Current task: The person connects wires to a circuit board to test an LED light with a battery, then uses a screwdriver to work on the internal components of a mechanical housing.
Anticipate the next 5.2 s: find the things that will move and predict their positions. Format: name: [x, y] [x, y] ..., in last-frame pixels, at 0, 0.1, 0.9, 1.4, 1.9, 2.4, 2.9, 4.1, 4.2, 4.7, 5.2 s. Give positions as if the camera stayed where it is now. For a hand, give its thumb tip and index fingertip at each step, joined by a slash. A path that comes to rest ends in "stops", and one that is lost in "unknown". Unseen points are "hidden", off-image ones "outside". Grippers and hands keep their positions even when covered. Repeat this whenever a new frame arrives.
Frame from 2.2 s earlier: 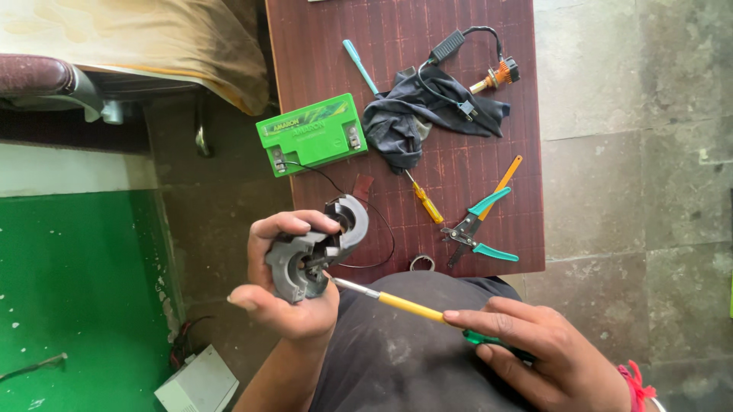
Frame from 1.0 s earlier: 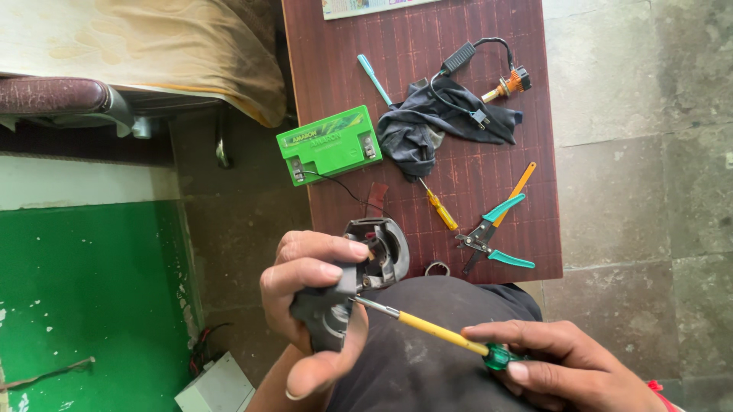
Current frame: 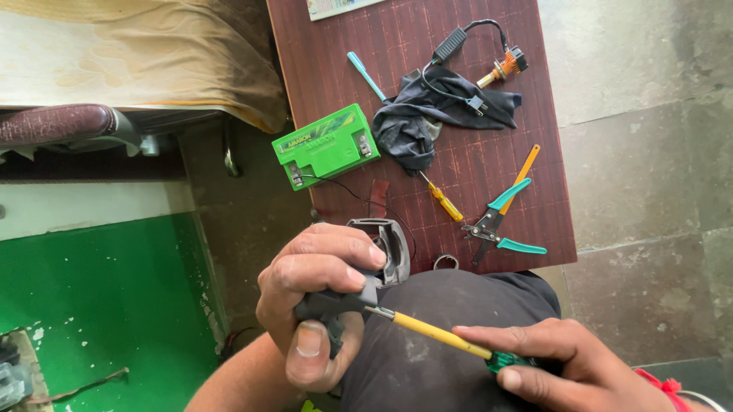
dark grey plastic switch housing: [361, 293] [360, 292] [395, 302] [432, 344] [422, 346] [410, 341] [396, 331] [388, 320] [392, 322] stops
screwdriver with yellow shaft and green handle: [460, 342] [459, 341] [507, 354] [529, 385] [527, 400] [517, 394] [513, 389] [496, 352] [497, 355] [487, 350] [505, 356]
left hand: [315, 328]/[343, 275] [315, 323]/[344, 271] [379, 323]/[388, 283] [394, 346]/[413, 341] [388, 319]/[411, 322] [378, 320]/[391, 317] [363, 319]/[375, 309] [350, 298]/[366, 286] [357, 302]/[372, 288] [355, 293]/[371, 280] [362, 303]/[379, 282]
right hand: [505, 380]/[468, 340] [503, 380]/[466, 334] [572, 378]/[537, 351] [585, 397]/[550, 375] [568, 411]/[533, 385] [567, 407]/[518, 379] [574, 403]/[517, 375] [526, 365]/[510, 350] [530, 372]/[509, 349] [552, 364]/[513, 334] [541, 362]/[526, 350]

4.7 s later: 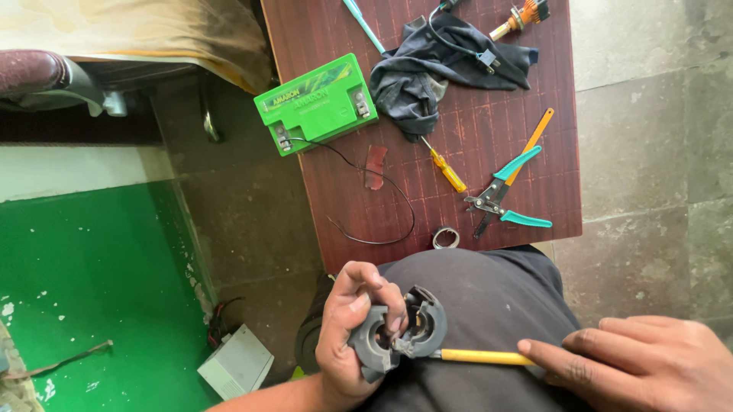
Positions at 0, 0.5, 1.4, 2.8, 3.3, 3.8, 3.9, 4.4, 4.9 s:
dark grey plastic switch housing: [403, 335] [409, 338] [405, 338] [409, 330] [403, 328] [396, 328] [407, 329] [397, 327] [394, 319]
screwdriver with yellow shaft and green handle: [504, 358] [523, 364] [530, 357] [523, 345] [521, 337] [507, 334] [521, 337] [501, 331] [504, 327]
left hand: [359, 300]/[378, 284] [368, 314]/[388, 288] [363, 320]/[383, 286] [366, 313]/[385, 277] [360, 310]/[380, 271] [354, 307]/[371, 270] [362, 313]/[379, 274] [353, 305]/[369, 269] [345, 292]/[363, 257]
right hand: [577, 377]/[536, 344] [566, 375]/[546, 358] [579, 369]/[546, 335] [566, 344]/[546, 338] [566, 341]/[531, 309] [558, 360]/[528, 319] [564, 354]/[532, 323] [568, 359]/[513, 317] [541, 337]/[543, 321]

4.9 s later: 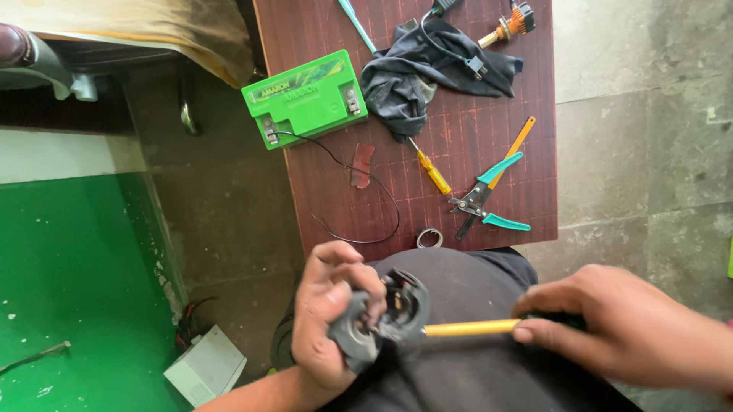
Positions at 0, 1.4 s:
dark grey plastic switch housing: [384, 318] [367, 308]
screwdriver with yellow shaft and green handle: [488, 327] [473, 337]
left hand: [335, 292]/[354, 257] [327, 273]/[350, 237]
right hand: [523, 336]/[524, 321] [515, 351]/[495, 340]

